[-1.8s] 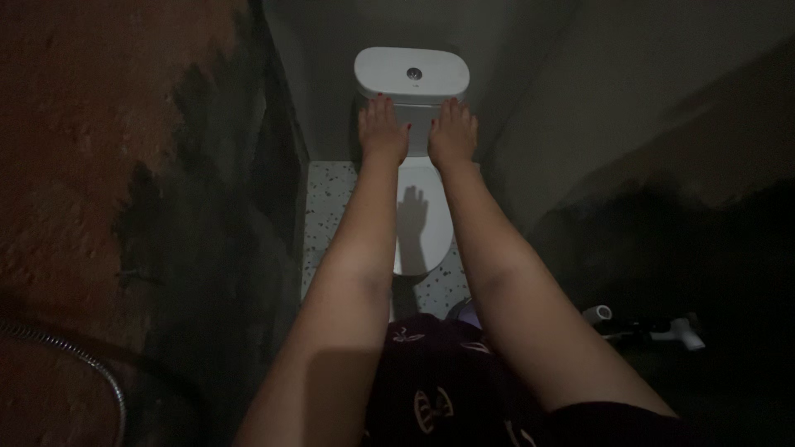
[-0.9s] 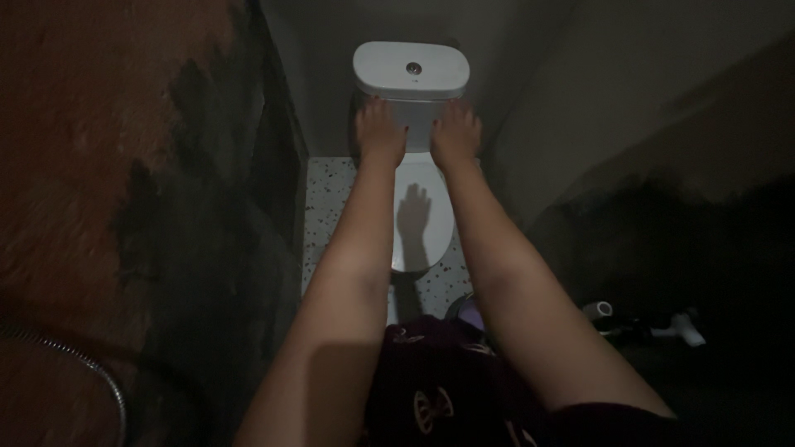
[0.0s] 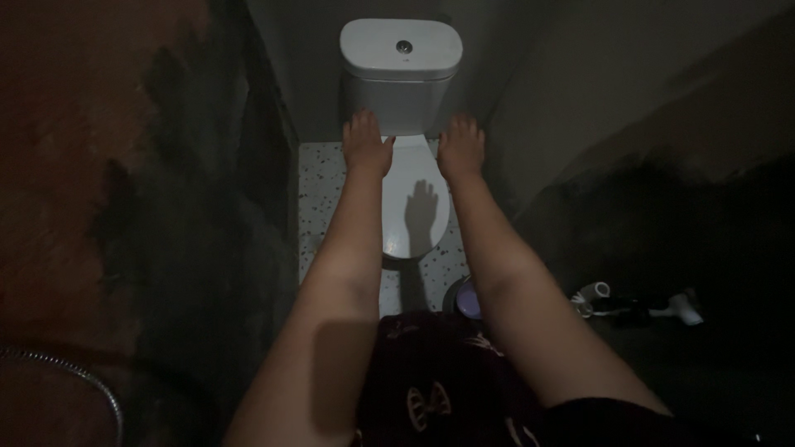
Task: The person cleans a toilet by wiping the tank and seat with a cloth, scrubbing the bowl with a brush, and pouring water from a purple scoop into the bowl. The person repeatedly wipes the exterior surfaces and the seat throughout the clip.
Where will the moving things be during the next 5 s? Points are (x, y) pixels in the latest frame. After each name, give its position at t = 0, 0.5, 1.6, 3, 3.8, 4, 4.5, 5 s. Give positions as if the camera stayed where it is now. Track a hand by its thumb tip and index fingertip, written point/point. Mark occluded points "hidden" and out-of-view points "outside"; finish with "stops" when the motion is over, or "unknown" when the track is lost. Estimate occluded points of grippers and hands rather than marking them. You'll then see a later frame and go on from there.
white toilet lid: (407, 202) (407, 202) (407, 202) (419, 169) (415, 144) (417, 113) (414, 80) (402, 60)
left hand: (393, 136)/(369, 110) (386, 149)/(364, 117) (351, 266)/(341, 247) (409, 210)/(406, 215) (395, 168)/(393, 172) (394, 119)/(394, 118) (389, 77)/(385, 82) (333, 185)/(329, 188)
right hand: (443, 135)/(455, 117) (446, 137)/(455, 121) (667, 293)/(683, 282) (717, 294)/(733, 295) (515, 235)/(516, 218) (475, 184)/(479, 158) (432, 105)/(423, 71) (416, 65)/(410, 22)

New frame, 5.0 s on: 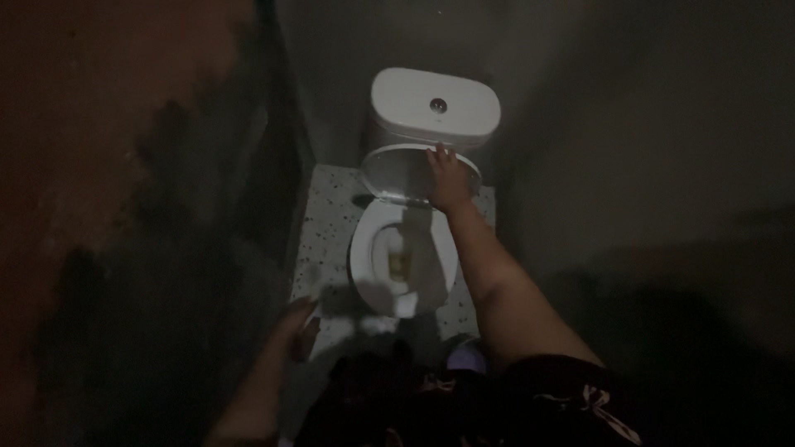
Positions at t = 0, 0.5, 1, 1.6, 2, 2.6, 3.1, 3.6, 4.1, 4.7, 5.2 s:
white toilet lid: (416, 174) (415, 151) (403, 148) (410, 136) (420, 125) stops
purple detergent packet: (278, 337) (278, 337) (278, 337) (278, 337) (278, 337) (278, 337) (278, 337) (278, 337) (278, 337) (273, 348) (277, 357)
brown scouring cloth: (303, 328) (303, 328) (303, 328) (303, 328) (303, 328) (303, 328) (303, 328) (303, 328) (303, 328) (298, 356) (301, 366)
left hand: (316, 294)/(312, 290) (300, 366)/(285, 363) (288, 385)/(275, 379) (281, 410)/(269, 409) (271, 388)/(259, 386) (259, 394)/(245, 383) (259, 419)/(242, 399) (259, 399)/(246, 385) (291, 372)/(282, 363) (294, 363)/(277, 355) (292, 373)/(279, 370)
right hand: (429, 189)/(430, 148) (431, 149)/(432, 116) (428, 128)/(428, 102) (414, 113)/(416, 89) (348, 197)/(335, 166) (318, 279)/(306, 249) (315, 327)/(304, 301) (312, 320)/(299, 296) (314, 330)/(307, 307) (286, 351)/(282, 335) (297, 349)/(303, 337)

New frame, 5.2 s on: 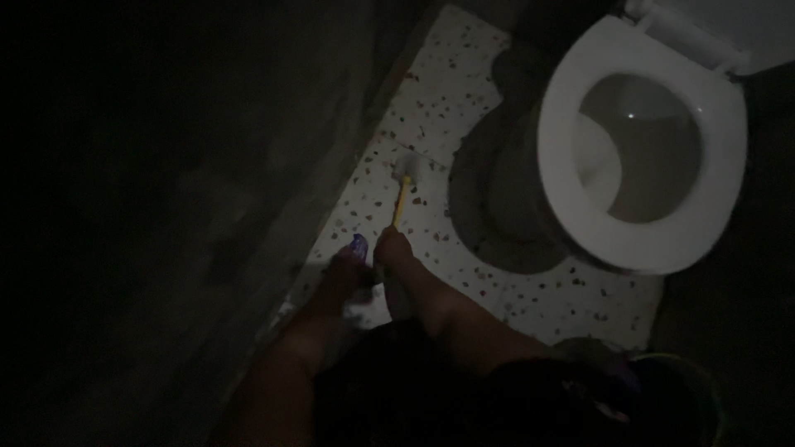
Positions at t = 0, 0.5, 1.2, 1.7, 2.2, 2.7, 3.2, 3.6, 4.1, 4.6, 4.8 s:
white toilet lid: (739, 22) (739, 22) (739, 22) (739, 22) (739, 22) outside outside outside (641, 89) (562, 176) (553, 192)
yellow-handled toilet brush: (400, 206) (420, 220) (704, 50) outside outside outside outside outside outside (720, 218) (679, 226)
purple detergent packet: (359, 248) (415, 236) (625, 26) outside outside outside outside outside outside outside (592, 8)
brown scouring cloth: (368, 276) (426, 265) (737, 177) outside outside outside outside outside (612, 24) (649, 71) (627, 84)
left hand: (372, 277)/(352, 266) (422, 254)/(418, 260) (712, 58)/outside outside outside outside outside outside outside outside/(701, 0) (701, 5)/(659, 3)
right hand: (375, 251)/(385, 241) (413, 241)/(415, 249) outside outside outside outside outside outside outside (752, 217)/(768, 219) (720, 226)/(741, 230)

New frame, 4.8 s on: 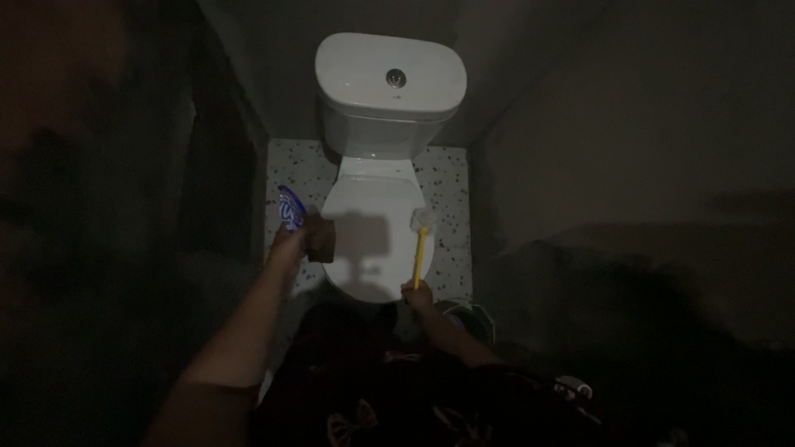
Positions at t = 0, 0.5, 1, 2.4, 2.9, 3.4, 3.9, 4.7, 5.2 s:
white toilet lid: (376, 240) (377, 222) stops
yellow-handled toilet brush: (420, 255) (422, 248) (408, 191) (321, 106) (320, 81) (335, 82) (353, 113) (361, 144) (366, 146)
purple detergent packet: (291, 210) (303, 206) (313, 196) (320, 98) (311, 92) (321, 89) (336, 113) (347, 135) (356, 135)
brown scouring cloth: (320, 240) (333, 238) (348, 222) (459, 41) (375, 3) (484, 163) (538, 350) (552, 391) (567, 367)
left hand: (310, 225)/(305, 216) (325, 223)/(332, 219) (340, 204)/(352, 202) (334, 111)/(322, 102) (326, 108)/(321, 100) (341, 102)/(335, 97) (359, 134)/(352, 123) (367, 157)/(361, 145) (377, 152)/(374, 140)
right hand: (396, 278)/(403, 278) (401, 273)/(405, 269) (397, 220)/(404, 209) (472, 22)/(483, 14) (350, 24)/(346, 11) (506, 153)/(502, 146) (563, 362)/(554, 343) (563, 399)/(564, 381) (593, 369)/(586, 354)

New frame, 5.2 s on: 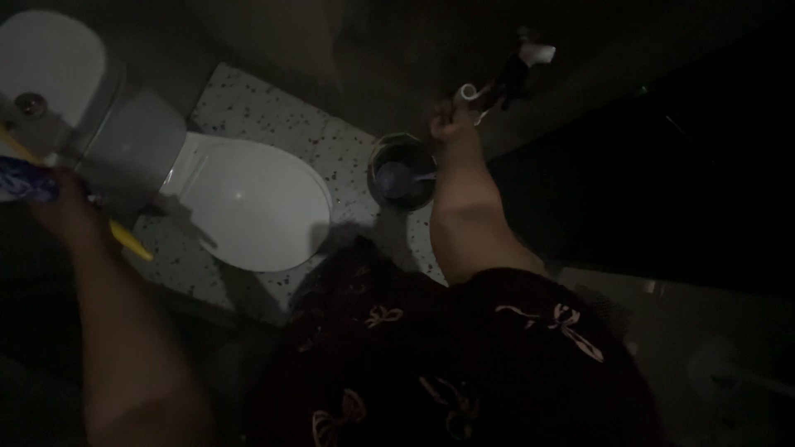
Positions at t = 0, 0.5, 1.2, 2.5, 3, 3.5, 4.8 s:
yellow-handled toilet brush: (52, 178) (57, 161) (49, 171) outside outside outside outside
purple detergent packet: (25, 181) (31, 173) (26, 184) outside outside outside outside
brown scouring cloth: (443, 119) (427, 47) outside outside outside outside (66, 148)
left hand: (68, 171)/(53, 166) (78, 166)/(54, 162) (72, 172)/(50, 172) outside outside outside outside
right hand: (457, 96)/(442, 93) (437, 14)/(422, 26) outside outside outside outside (8, 114)/(28, 138)

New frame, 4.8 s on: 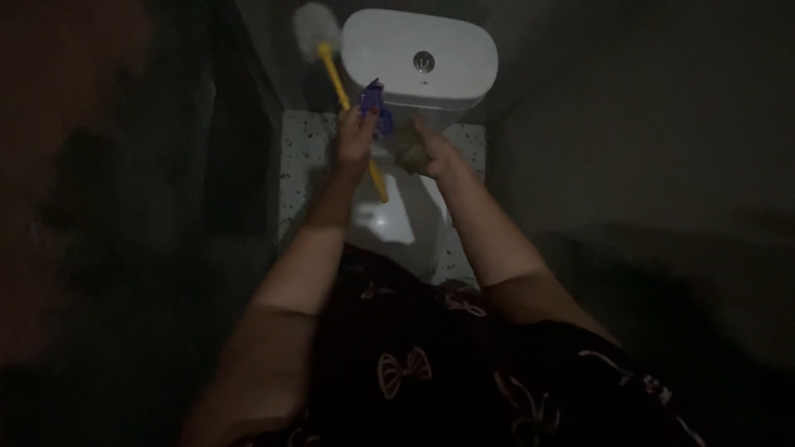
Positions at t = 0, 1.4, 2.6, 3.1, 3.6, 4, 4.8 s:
yellow-handled toilet brush: (344, 99) (343, 113) (289, 114) (292, 124) (314, 124) (320, 128) (310, 127)
purple detergent packet: (375, 108) (376, 121) (317, 118) (320, 136) (345, 141) (347, 146) (339, 144)
brown scouring cloth: (411, 148) (373, 87) (443, 27) (399, 55) (462, 105) (424, 84) (382, 54)
left hand: (373, 112)/(373, 116) (370, 113)/(371, 119) (315, 123)/(314, 128) (318, 136)/(318, 138) (337, 143)/(339, 151) (341, 150)/(338, 150) (331, 154)/(320, 150)
right hand: (421, 111)/(402, 120) (379, 97)/(375, 92) (430, 24)/(429, 19) (366, 79)/(369, 76) (457, 114)/(461, 103) (405, 94)/(406, 82) (359, 91)/(357, 62)

